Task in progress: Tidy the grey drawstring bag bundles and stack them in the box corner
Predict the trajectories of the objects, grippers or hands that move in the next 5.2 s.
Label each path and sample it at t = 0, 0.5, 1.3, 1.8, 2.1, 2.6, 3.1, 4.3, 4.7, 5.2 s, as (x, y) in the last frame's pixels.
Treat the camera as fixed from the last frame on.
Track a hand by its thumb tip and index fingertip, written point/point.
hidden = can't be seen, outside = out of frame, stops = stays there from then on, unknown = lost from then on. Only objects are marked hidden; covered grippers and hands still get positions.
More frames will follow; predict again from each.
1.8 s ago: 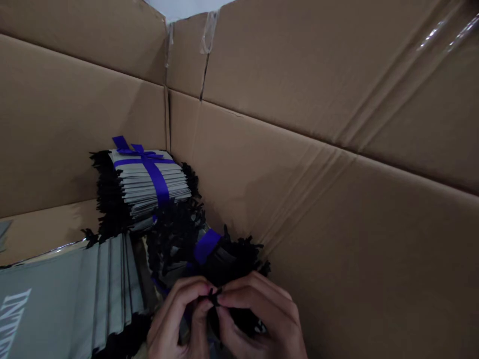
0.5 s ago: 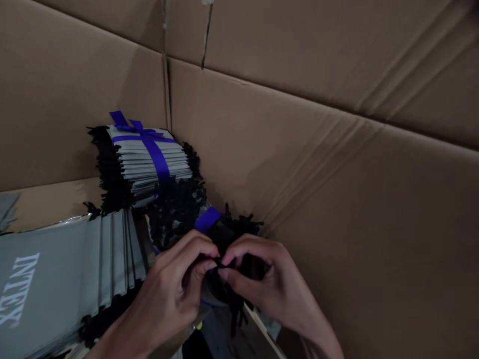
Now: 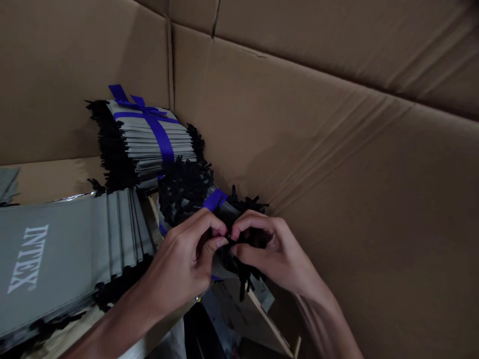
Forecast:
left hand: (217, 233)/(225, 242) (217, 239)/(223, 244) (214, 245)/(229, 241) (210, 248)/(224, 244) (211, 250)/(224, 245) (216, 246)/(227, 244) (218, 244)/(228, 241) (214, 247)/(227, 242) (213, 239)/(230, 243) (216, 241)/(229, 243)
right hand: (238, 247)/(231, 245) (238, 258)/(231, 253) (239, 251)/(232, 248) (237, 244)/(232, 248) (235, 248)/(229, 247) (237, 255)/(231, 251) (237, 254)/(233, 247) (227, 248)/(233, 239) (228, 254)/(233, 239) (227, 254)/(231, 239)

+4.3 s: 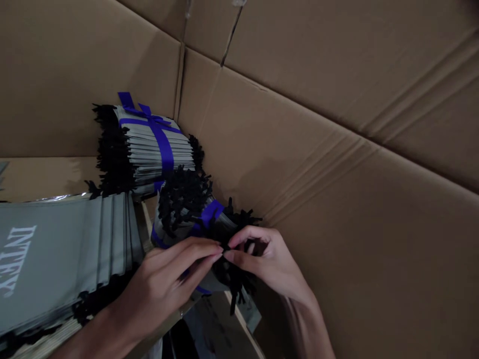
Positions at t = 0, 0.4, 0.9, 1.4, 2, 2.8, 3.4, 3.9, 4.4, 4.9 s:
small black drawstring piece: (224, 252) (225, 250) (225, 251) (224, 252) (210, 252) (203, 249) (198, 250) stops
left hand: (209, 258)/(222, 253) (209, 249)/(225, 254) (211, 252)/(224, 254) (215, 253)/(221, 257) (212, 249)/(206, 252) (199, 252)/(184, 257) (199, 244)/(176, 269) (191, 248)/(175, 271) (191, 245)/(163, 270) (195, 247)/(175, 265)
right hand: (222, 259)/(228, 251) (223, 265)/(227, 250) (222, 265)/(225, 250) (224, 257)/(224, 253) (210, 262)/(207, 253) (209, 257)/(206, 253) (198, 263)/(202, 244) (200, 259)/(201, 254) (199, 261)/(198, 250) (203, 259)/(199, 257)

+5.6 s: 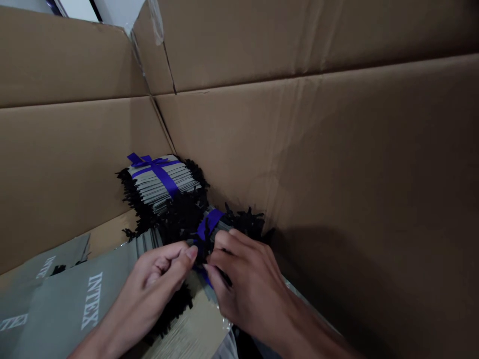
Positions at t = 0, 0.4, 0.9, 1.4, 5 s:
small black drawstring piece: (201, 259) (196, 258) (198, 261) (206, 251) hidden
left hand: (196, 244)/(171, 276) (196, 252)/(178, 281) (198, 248)/(180, 277) (202, 265)/(206, 250) unknown
right hand: (211, 264)/(210, 279) (196, 266)/(191, 260) (199, 263)/(198, 270) (204, 256)/(203, 258) (310, 292)/(312, 283)

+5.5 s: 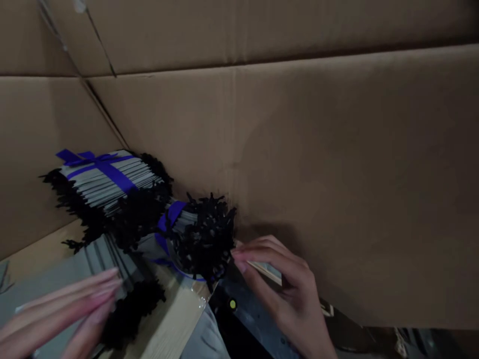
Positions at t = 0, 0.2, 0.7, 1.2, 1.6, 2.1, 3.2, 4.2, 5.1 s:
small black drawstring piece: hidden hidden (202, 289) (194, 292) (185, 288) (182, 292) (188, 284) (185, 282) (185, 279)
right hand: (240, 264)/(231, 260) (226, 284)/(227, 294) (204, 296)/(207, 306) (196, 304)/(187, 308) (205, 301)/(189, 298) (195, 292)/(183, 296) (200, 286)/(188, 282) (189, 293)/(186, 287) (196, 287)/(179, 280)

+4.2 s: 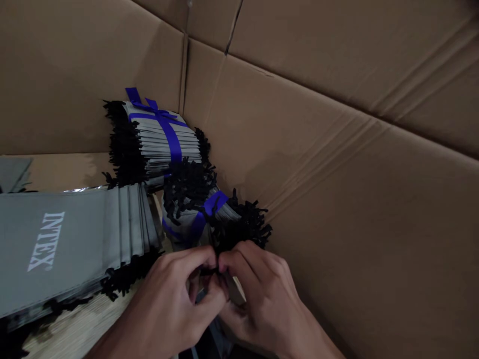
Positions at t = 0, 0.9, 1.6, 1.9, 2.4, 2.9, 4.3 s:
left hand: (213, 276)/(211, 287) (211, 277)/(215, 270) (214, 273)/(224, 255) (211, 268)/(222, 268) (204, 272)/(211, 276) (207, 271)/(212, 259) (203, 277)/(220, 268)
right hand: (221, 281)/(220, 274) (228, 279)/(220, 265) (225, 266)/(218, 264) (225, 267)/(222, 268) (229, 270)/(218, 271) (227, 267)/(218, 271) (226, 265)/(221, 270)

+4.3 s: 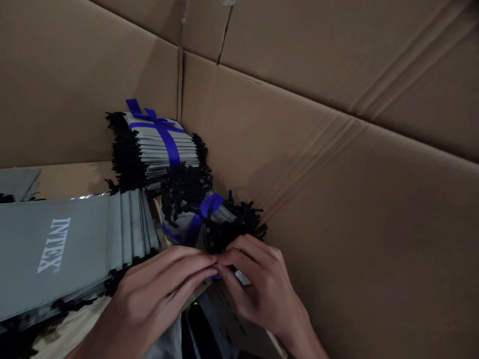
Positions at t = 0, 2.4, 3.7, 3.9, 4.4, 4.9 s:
small black drawstring piece: (216, 263) hidden (149, 225) stops
left hand: (199, 275)/(215, 266) (148, 225)/(156, 218) (145, 227)/(147, 227) (143, 223)/(149, 229) (147, 223)/(154, 231) (146, 224)/(151, 227)

